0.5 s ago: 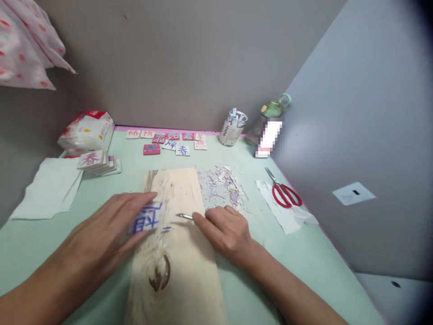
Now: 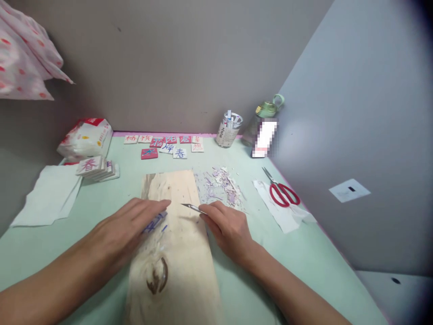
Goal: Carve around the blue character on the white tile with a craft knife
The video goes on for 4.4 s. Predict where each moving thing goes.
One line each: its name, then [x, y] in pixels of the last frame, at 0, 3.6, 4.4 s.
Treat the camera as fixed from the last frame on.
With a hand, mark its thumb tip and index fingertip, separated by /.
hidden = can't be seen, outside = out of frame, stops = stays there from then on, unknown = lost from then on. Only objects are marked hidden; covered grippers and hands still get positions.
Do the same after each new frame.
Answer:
white tile with blue character: [153, 222] [181, 226] [179, 232]
left hand: [149, 231]/[172, 210] [146, 228]/[154, 207] [168, 240]/[172, 210]
right hand: [209, 212]/[200, 212] [191, 217]/[190, 220] [186, 222]/[186, 227]

